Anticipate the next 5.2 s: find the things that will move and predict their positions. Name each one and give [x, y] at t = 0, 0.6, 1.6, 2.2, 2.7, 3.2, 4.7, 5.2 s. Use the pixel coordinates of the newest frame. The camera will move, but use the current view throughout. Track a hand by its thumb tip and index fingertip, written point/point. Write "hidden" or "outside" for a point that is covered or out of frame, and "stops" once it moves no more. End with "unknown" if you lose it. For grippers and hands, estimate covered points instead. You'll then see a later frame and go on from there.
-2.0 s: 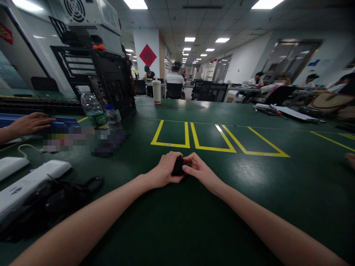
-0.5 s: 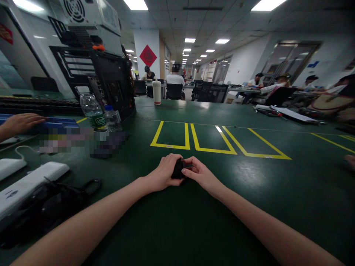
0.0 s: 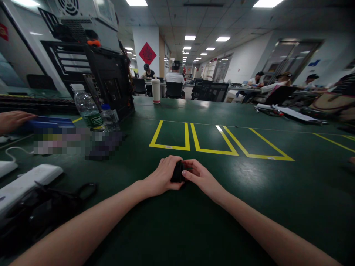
right hand: [184, 172]/[182, 165] [184, 174]/[183, 166] [184, 172]/[183, 165] [184, 174]/[183, 167] [184, 174]/[183, 166] [185, 174]/[183, 166] [185, 172]/[184, 166] [185, 180]/[185, 166]

